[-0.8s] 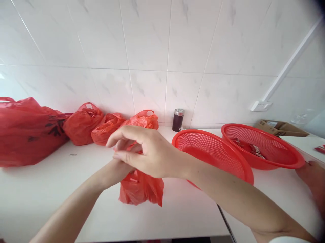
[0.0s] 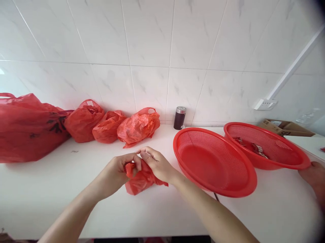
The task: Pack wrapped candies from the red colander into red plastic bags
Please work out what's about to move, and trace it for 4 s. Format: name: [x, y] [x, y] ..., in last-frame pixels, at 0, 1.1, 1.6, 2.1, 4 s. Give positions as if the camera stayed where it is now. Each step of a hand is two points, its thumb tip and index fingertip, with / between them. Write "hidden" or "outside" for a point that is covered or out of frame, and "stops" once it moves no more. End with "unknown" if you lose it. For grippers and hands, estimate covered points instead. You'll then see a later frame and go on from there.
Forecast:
small red plastic bag: [142, 178] [128, 191] [134, 189] [138, 181] [113, 164]
left hand: [136, 170]/[138, 172] [106, 189]/[111, 189] [118, 177]/[122, 177] [126, 167]/[128, 172] [106, 158]/[107, 161]
right hand: [141, 152]/[134, 153] [151, 159]/[147, 159] [150, 159]/[146, 159] [152, 159]/[150, 159] [158, 152]/[158, 152]

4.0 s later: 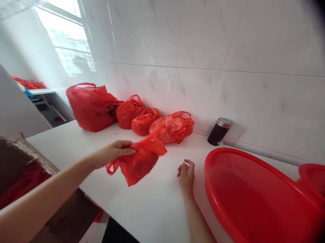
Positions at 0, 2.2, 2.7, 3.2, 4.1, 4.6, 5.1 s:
small red plastic bag: [141, 159] hidden [92, 142] [92, 142] hidden hidden hidden
thin red plastic bag: hidden hidden hidden [192, 136] [196, 141] [196, 187] [205, 219]
flat red plastic bag: hidden hidden hidden [173, 150] [172, 157] [171, 163] [174, 165]
stuffed orange-red plastic bag: [173, 128] [173, 128] [173, 128] [159, 126] [170, 130] [174, 136] [174, 136]
red plastic colander: [314, 180] hidden [190, 206] [238, 202] [275, 205] stops
bunch of wrapped candies: hidden hidden [196, 212] [244, 199] [284, 216] stops
left hand: [136, 151]/[136, 153] [237, 200]/[229, 182] [168, 135]/[167, 128] [151, 133]/[150, 133] [166, 143]/[170, 137] [177, 175]/[181, 165] [179, 165]/[180, 151]

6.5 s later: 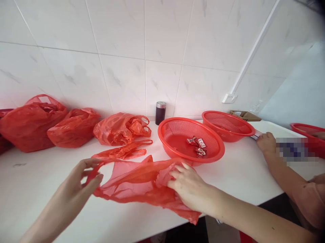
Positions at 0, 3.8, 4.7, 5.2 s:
thin red plastic bag: [147, 184] [151, 193] [126, 195] [124, 180]
bunch of wrapped candies: [197, 146] [161, 186] hidden hidden
left hand: [104, 174]/[101, 161] [124, 193]/[130, 195] unknown
right hand: [177, 192]/[170, 191] [164, 175]/[155, 173] [197, 126]/[193, 120] [175, 118]/[170, 113]

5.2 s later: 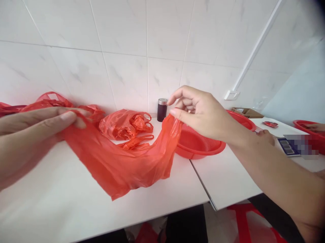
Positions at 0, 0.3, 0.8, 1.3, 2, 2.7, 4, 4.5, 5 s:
thin red plastic bag: [129, 165] [122, 173] hidden [117, 187] [106, 181] [121, 181] [132, 168] [130, 165] [133, 174]
right hand: [174, 111]/[169, 107] [119, 111]/[113, 107] [132, 154]/[130, 145] [129, 146]/[122, 144] [141, 156]/[141, 161] [142, 161]/[145, 155] [156, 161]/[154, 161] [151, 164]/[152, 163] [148, 166]/[150, 168]

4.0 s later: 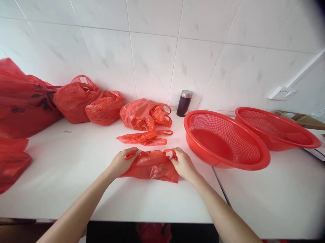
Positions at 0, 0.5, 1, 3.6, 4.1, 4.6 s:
thin red plastic bag: [151, 167] [151, 167] [152, 174] [24, 157] stops
flat red plastic bag: [145, 138] [145, 138] [145, 138] [145, 138] [146, 143] [154, 163]
right hand: [173, 159]/[171, 159] [169, 163]/[170, 161] [164, 162]/[166, 165] [172, 155]/[172, 159] [155, 155]/[152, 153] [176, 197]/[176, 195]

